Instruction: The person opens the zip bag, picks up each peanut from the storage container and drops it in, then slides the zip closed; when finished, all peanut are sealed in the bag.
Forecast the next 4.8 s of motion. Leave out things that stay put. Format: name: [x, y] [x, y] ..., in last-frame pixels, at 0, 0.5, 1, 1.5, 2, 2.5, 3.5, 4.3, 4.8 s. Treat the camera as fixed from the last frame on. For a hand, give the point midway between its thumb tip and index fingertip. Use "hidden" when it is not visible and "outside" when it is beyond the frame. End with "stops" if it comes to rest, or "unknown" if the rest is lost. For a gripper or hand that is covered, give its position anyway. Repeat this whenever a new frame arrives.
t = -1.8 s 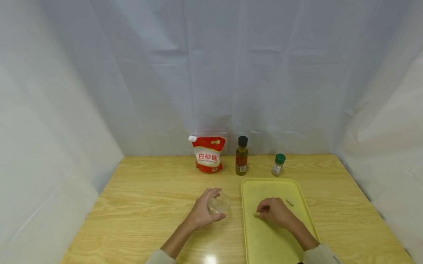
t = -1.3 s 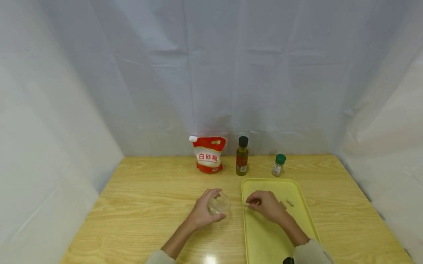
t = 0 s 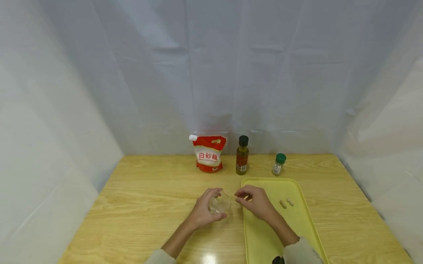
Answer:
peanut in shell: hidden hidden hidden [274, 211] [272, 209] [259, 203] [219, 201] hidden hidden
right hand: [230, 195] [247, 199] [261, 202] [267, 208] [264, 206] [251, 201] [215, 197] [240, 197] [258, 199]

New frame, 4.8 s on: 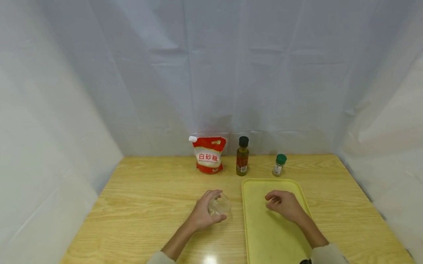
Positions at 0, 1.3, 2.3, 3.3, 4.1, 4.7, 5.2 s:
peanut in shell: hidden [283, 205] [249, 200] hidden hidden hidden hidden
right hand: [259, 200] [275, 203] [243, 198] [223, 199] [261, 196] [280, 199] [284, 201]

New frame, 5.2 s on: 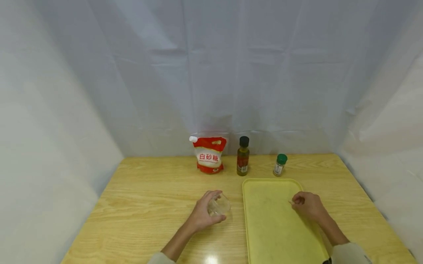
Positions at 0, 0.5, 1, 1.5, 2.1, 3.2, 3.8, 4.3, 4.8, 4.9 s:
clear zip bag: [220, 207] [220, 207] [220, 207] [220, 206] [218, 208] [218, 218] stops
peanut in shell: [291, 203] [288, 201] [267, 196] [239, 198] [220, 202] hidden hidden hidden hidden hidden
left hand: [218, 202] [218, 202] [218, 202] [219, 201] [219, 201] [209, 196] [202, 200] stops
right hand: [285, 201] [280, 198] [259, 195] [233, 197] [218, 201] [222, 206] [223, 199] stops

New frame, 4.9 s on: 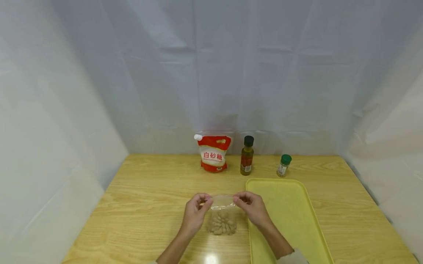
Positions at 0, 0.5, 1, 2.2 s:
right hand: [227, 196] [223, 198] [218, 200] [231, 201]

